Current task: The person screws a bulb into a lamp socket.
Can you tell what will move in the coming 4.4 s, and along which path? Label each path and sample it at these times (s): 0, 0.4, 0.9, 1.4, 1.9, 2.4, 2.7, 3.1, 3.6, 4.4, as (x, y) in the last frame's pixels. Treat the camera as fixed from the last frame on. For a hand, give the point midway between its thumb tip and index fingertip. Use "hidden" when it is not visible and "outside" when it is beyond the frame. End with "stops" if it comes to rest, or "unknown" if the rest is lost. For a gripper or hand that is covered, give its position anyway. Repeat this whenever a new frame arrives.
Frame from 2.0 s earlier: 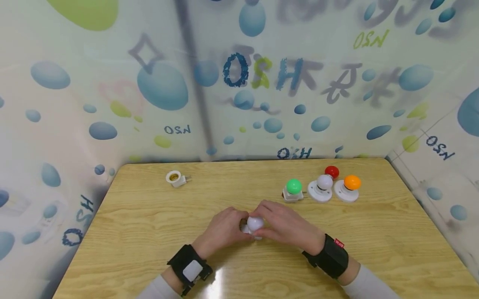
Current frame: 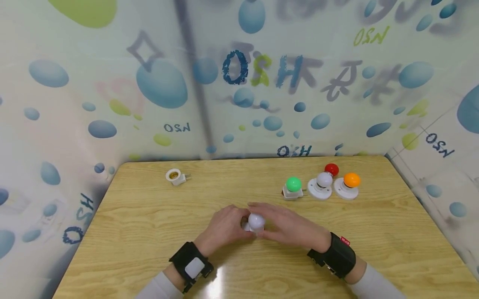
white light bulb: (256, 222) (257, 221) (255, 221) (256, 221) (257, 221) (257, 221) (257, 221) (258, 220) (258, 220) (265, 200)
white plug-in lamp socket: (251, 230) (253, 230) (249, 228) (253, 230) (254, 230) (252, 229) (251, 228) (252, 229) (253, 228) (261, 210)
left hand: (250, 229) (250, 228) (250, 227) (251, 228) (252, 228) (251, 228) (251, 228) (252, 228) (252, 228) (242, 210)
right hand: (249, 223) (249, 224) (248, 225) (252, 222) (251, 224) (250, 225) (250, 225) (250, 223) (252, 223) (260, 202)

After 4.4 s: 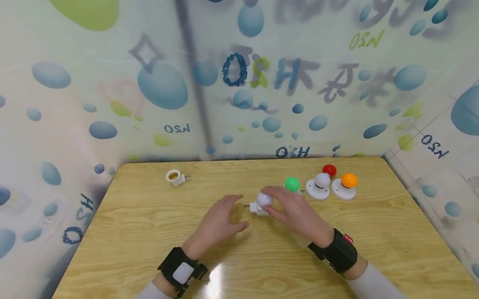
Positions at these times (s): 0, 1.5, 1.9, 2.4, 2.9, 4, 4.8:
white light bulb: (264, 199) (263, 187) stops
white plug-in lamp socket: (260, 209) (259, 198) stops
white plug-in lamp socket: (175, 178) (175, 178) (175, 178) (175, 178) (175, 177) (220, 201) (248, 227)
left hand: (241, 210) (225, 206) (215, 198) (170, 173) (170, 177) (216, 203) (246, 227)
right hand: (259, 202) (257, 188) (265, 186) (288, 184) (299, 183) (309, 183) (320, 173)

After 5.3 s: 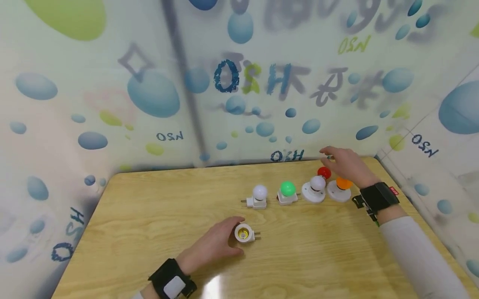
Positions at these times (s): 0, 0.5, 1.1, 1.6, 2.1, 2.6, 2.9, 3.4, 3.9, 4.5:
red light bulb: (324, 173) (324, 174) (324, 159) (330, 157) (329, 180) (297, 198) (277, 207) (251, 219) (244, 224) (242, 229)
right hand: (316, 158) (314, 168) (315, 159) (322, 159) (318, 178) (288, 198) (269, 212) (246, 224) (239, 228) (237, 232)

